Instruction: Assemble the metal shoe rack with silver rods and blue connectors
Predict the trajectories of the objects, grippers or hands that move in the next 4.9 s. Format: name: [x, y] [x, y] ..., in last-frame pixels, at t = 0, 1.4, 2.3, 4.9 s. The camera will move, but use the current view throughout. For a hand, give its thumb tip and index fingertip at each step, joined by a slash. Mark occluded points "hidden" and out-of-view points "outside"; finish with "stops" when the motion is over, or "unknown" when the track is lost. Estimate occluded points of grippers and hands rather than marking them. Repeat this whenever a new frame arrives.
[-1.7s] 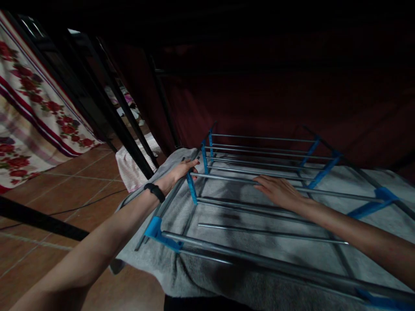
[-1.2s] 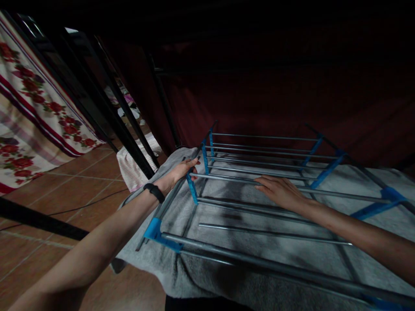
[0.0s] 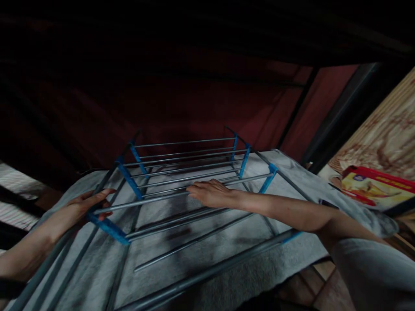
metal shoe rack frame with blue connectors: hidden [199, 196] [208, 196] [197, 208]
silver metal rod: [195, 191] [207, 188] [206, 190] [201, 204]
right hand: [190, 198]/[191, 196] [192, 195]/[192, 194] [195, 209]/[184, 196] outside

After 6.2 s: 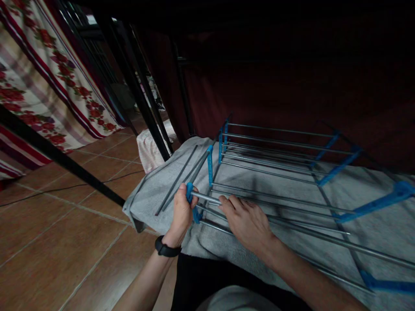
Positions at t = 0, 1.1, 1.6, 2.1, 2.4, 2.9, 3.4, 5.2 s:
metal shoe rack frame with blue connectors: [279, 183] [275, 177] [289, 173] [312, 176] [299, 178] [297, 178] [296, 179] [276, 177]
silver metal rod: [298, 230] [278, 224] [286, 220] [312, 222] [299, 223] [302, 224] [301, 226] [286, 238]
right hand: [224, 210]/[219, 201] [222, 214]/[220, 207] [251, 212]/[246, 205] [357, 253]/[353, 224] outside outside outside [304, 223]/[297, 213]

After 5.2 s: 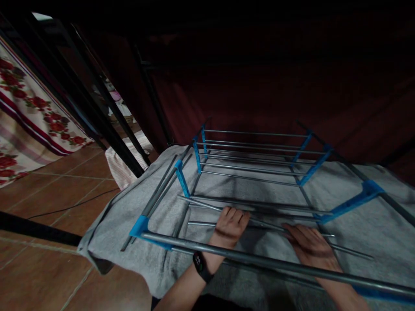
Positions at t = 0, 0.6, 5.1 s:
silver metal rod: [266, 224] [278, 195] hidden
left hand: [244, 221]/[250, 215] [191, 197]/[186, 191] unknown
right hand: [289, 239]/[281, 227] [276, 200]/[270, 190] [359, 202]/[370, 195]

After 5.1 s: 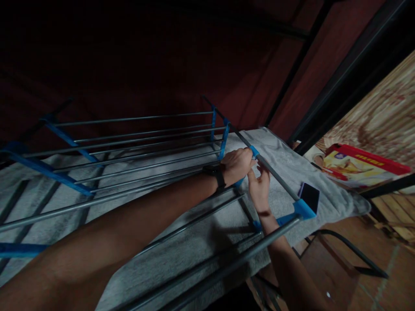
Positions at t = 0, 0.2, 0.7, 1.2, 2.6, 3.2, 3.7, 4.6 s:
silver metal rod: hidden [138, 190] [140, 189] [138, 188] [179, 180] stops
silver metal rod: [188, 225] [188, 225] [188, 225] [188, 225] [188, 225] [188, 225] [187, 224] [170, 217]
right hand: [250, 170]/[255, 161] [247, 162]/[247, 156] [248, 162]/[247, 159] [248, 163]/[246, 160] [173, 218]/[161, 211] [143, 233]/[130, 231] [143, 252]/[135, 255] [110, 235]/[96, 236]

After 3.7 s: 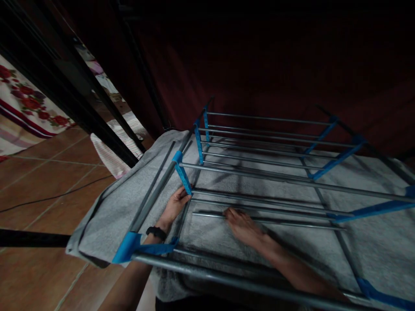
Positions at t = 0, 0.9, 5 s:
metal shoe rack frame with blue connectors: [263, 183] [262, 184] [264, 172]
silver metal rod: [266, 220] [264, 206] [238, 185]
left hand: [193, 196]/[192, 187] [193, 195]/[192, 188] [372, 215]/[362, 209]
right hand: [232, 220]/[224, 218] [227, 196]/[218, 191] [299, 226]/[294, 225]

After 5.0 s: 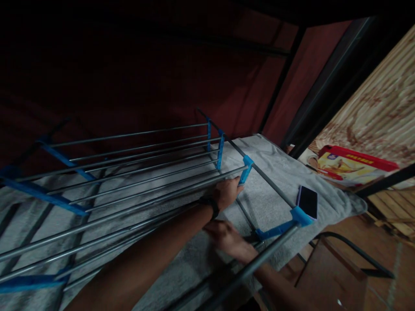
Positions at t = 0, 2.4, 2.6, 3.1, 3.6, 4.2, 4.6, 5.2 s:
metal shoe rack frame with blue connectors: [162, 194] [161, 194] [161, 195] [160, 197] [159, 198] [143, 218] [125, 241] [149, 220]
silver metal rod: [149, 219] [151, 216] [151, 215] [151, 216] [151, 217] [149, 216] [162, 218] [162, 218]
left hand: [243, 188]/[240, 185] [238, 184]/[241, 184] [238, 185]/[239, 187] [237, 184]/[239, 185] [237, 184]/[242, 182] [235, 197]/[238, 182] [60, 238]/[89, 200] outside
right hand: [207, 228]/[205, 230] [239, 187]/[237, 180] [240, 186]/[236, 181] stops

